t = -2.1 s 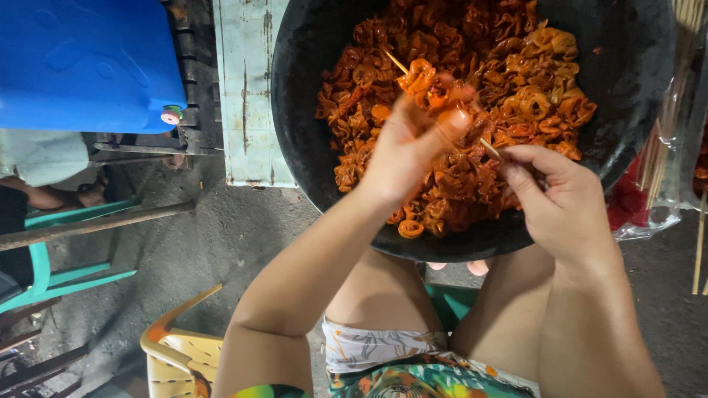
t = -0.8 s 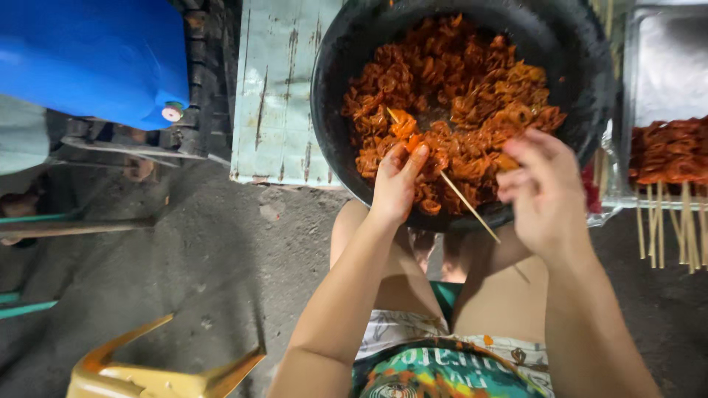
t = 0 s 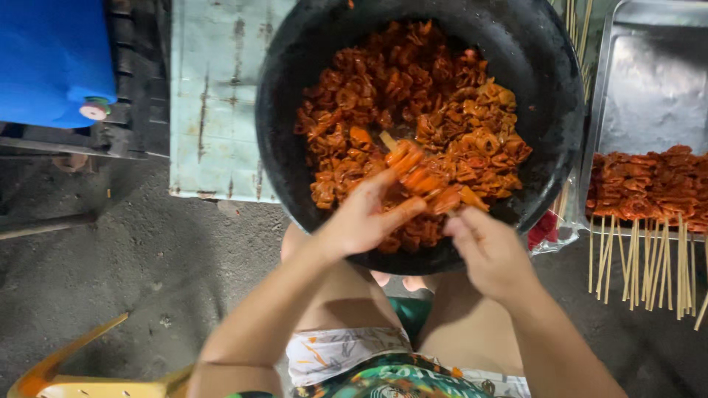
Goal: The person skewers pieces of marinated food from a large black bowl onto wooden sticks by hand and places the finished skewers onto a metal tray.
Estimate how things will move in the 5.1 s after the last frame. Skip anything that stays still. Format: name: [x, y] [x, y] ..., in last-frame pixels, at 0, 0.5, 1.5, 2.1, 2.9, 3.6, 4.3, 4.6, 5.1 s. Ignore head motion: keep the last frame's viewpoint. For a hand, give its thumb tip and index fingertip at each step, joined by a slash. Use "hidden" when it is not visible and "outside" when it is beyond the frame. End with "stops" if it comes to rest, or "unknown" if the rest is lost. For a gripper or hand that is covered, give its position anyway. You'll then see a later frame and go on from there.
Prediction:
wooden skewer with marinated meat: [434, 188] [538, 167] [525, 172] [496, 187] [484, 193] [469, 184] [479, 187] [477, 221] [643, 254]
marinated meat piece: hidden hidden hidden [430, 125] [433, 138] [433, 137] [453, 130] [456, 156] [648, 169]
left hand: [418, 206]/[420, 164] [433, 110]/[438, 106] [423, 126]/[426, 118] [419, 116]/[434, 106] [430, 143]/[436, 128] [446, 148]/[454, 137] [382, 201]/[380, 184] [381, 204]/[377, 191] [378, 210]/[370, 197]
right hand: [455, 225]/[452, 231] [538, 207]/[521, 208] [540, 214]/[530, 203] [521, 225]/[518, 212] [509, 224]/[506, 212] [492, 219]/[490, 212] [508, 237]/[499, 232] [497, 272]/[499, 264] [637, 322]/[634, 316]

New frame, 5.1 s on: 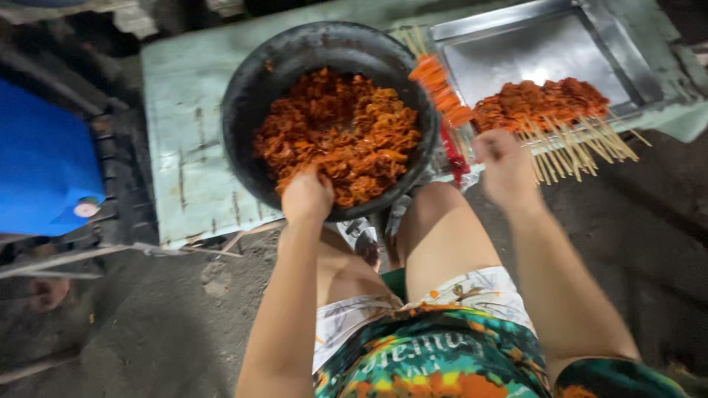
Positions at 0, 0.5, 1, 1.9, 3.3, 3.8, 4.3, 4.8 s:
wooden skewer with marinated meat: [451, 105] [575, 90] [587, 88] [577, 91] [596, 83] hidden hidden hidden
left hand: [323, 176]/[316, 175] [318, 171]/[312, 169] [321, 168]/[314, 169] [319, 168]/[314, 166] [315, 170]/[307, 164] [327, 167]/[320, 164] [329, 165]/[321, 159] [330, 163]/[325, 160]
right hand: [480, 145]/[479, 145] [587, 116]/[590, 112] [581, 142]/[561, 164] [548, 119]/[572, 117] [595, 97]/[613, 99] [421, 69]/[418, 68] [422, 56]/[429, 59] [392, 121]/[386, 116]

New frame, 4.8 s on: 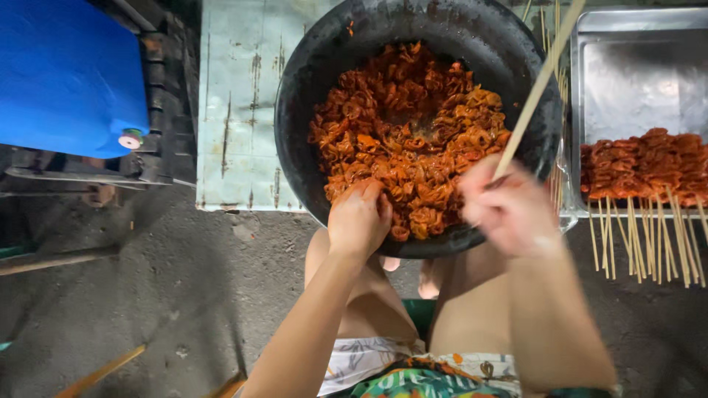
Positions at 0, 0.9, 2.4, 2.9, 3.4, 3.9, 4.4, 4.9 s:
wooden skewer: [535, 94] [507, 61] [449, 86] [459, 70] [457, 90] [453, 106] [427, 130] [420, 139]
left hand: [383, 195]/[379, 189] [360, 132]/[361, 130] [377, 158]/[379, 147] [366, 141]/[364, 124] [387, 165]/[395, 148] [397, 159]/[405, 150] [355, 108]/[357, 96] [352, 110]/[356, 94]
right hand: [484, 187]/[480, 181] [478, 137]/[457, 136] [478, 136]/[472, 126] [483, 128]/[475, 119] [482, 135]/[477, 127] [479, 147]/[474, 138] [464, 161]/[457, 148] [459, 166]/[453, 152]

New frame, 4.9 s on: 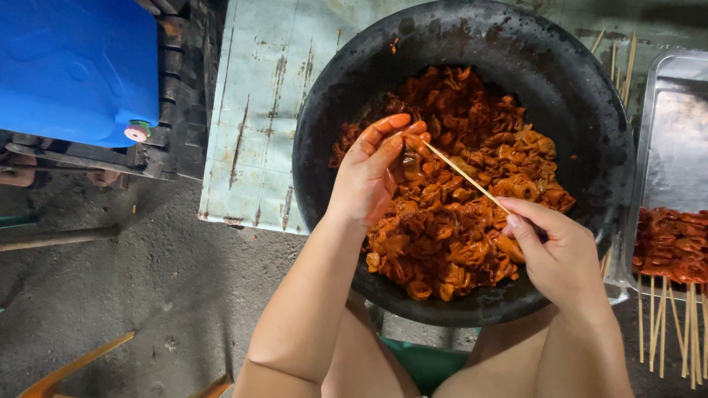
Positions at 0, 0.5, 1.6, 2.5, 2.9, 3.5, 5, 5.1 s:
wooden skewer: [469, 179] [490, 161] [526, 142] [518, 144] [474, 182] [457, 197] [481, 167] [470, 173]
marinated meat piece: hidden hidden hidden [462, 158] [407, 162] [408, 160] [493, 181] [482, 186]
left hand: [397, 139]/[404, 120] [371, 147]/[379, 132] [443, 141]/[454, 119] [460, 178]/[462, 158] [395, 159]/[407, 142] [399, 158]/[399, 151] [400, 159]/[405, 145] [394, 158]/[402, 145]
right hand: [511, 219]/[506, 201] [523, 208]/[520, 191] [549, 199]/[545, 185] [542, 199]/[535, 186] [517, 221]/[510, 201] [502, 232]/[494, 210] [520, 211]/[515, 196] [511, 214]/[507, 199]

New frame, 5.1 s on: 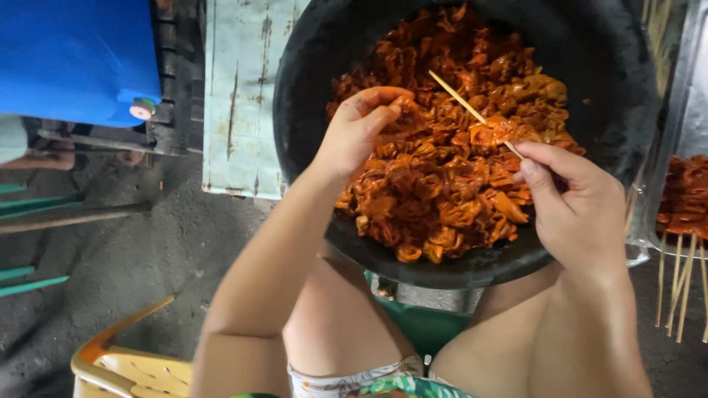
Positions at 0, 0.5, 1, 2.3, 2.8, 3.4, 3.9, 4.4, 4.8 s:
wooden skewer: [480, 118] [478, 129] [487, 123] [455, 149] [452, 152] [451, 154] [448, 153] [471, 142] [460, 150]
marinated meat piece: [493, 133] [492, 141] [499, 135] [469, 157] [459, 161] [458, 162] [464, 167] [491, 157] [480, 163]
marinated meat piece: hidden hidden hidden [397, 105] [415, 120] [419, 120] [422, 141] [452, 127] [443, 137]
marinated meat piece: hidden hidden hidden hidden hidden hidden hidden [395, 128] [386, 113]
left hand: [398, 109]/[408, 94] [386, 113]/[384, 83] [374, 123]/[377, 124] [385, 113]/[394, 96] [399, 122]/[411, 103] [396, 125]/[408, 116] [417, 146]/[437, 127] [386, 109]/[396, 116] [384, 122]/[382, 91]
right hand: [527, 162]/[522, 145] [524, 170]/[522, 151] [532, 169]/[530, 153] [505, 182]/[500, 164] [490, 186]/[486, 168] [489, 187]/[483, 170] [494, 192]/[488, 176] [519, 187]/[514, 170] [513, 189]/[508, 172]

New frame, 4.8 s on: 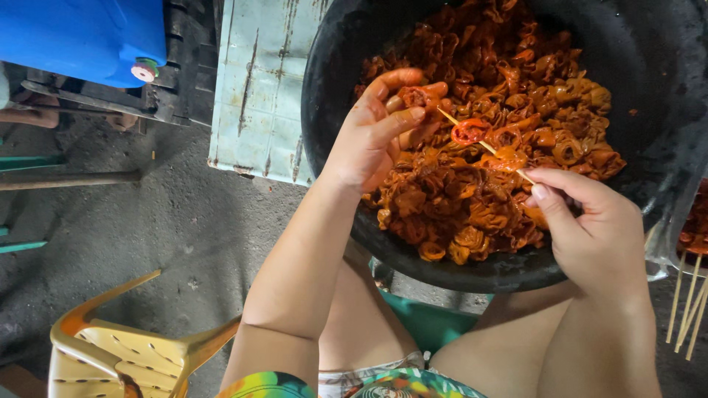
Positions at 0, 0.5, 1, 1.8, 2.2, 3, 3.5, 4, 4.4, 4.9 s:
wooden skewer: [487, 146] [482, 146] [478, 144] [468, 133] [458, 132] [522, 92] [525, 90] [514, 92] [514, 91] [488, 126]
marinated meat piece: [506, 160] [503, 161] [493, 157] hidden hidden hidden hidden hidden hidden [503, 145]
marinated meat piece: [470, 132] [466, 134] [465, 125] [465, 125] [484, 117] [528, 97] [529, 97] [519, 101] [519, 101] [490, 128]
marinated meat piece: [417, 102] [420, 101] [438, 108] [455, 114] [448, 117] [515, 65] [515, 65] [504, 72] [503, 72] [469, 109]
marinated meat piece: hidden hidden hidden hidden hidden hidden hidden hidden [389, 107] [413, 99]
left hand: [414, 111]/[414, 78] [415, 100]/[427, 77] [431, 103]/[439, 86] [430, 130]/[412, 74] [467, 133]/[464, 112] [385, 125]/[398, 114] [379, 121]/[393, 120] [383, 129]/[400, 116] [386, 121]/[386, 115] [403, 90]/[402, 83]
right hand: [539, 188]/[534, 172] [534, 190]/[528, 173] [523, 189]/[519, 171] [506, 191]/[502, 173] [497, 192]/[489, 184] [543, 160]/[536, 152] [548, 156]/[541, 149] [543, 157]/[538, 148] [543, 159]/[539, 149] [530, 171]/[523, 155]

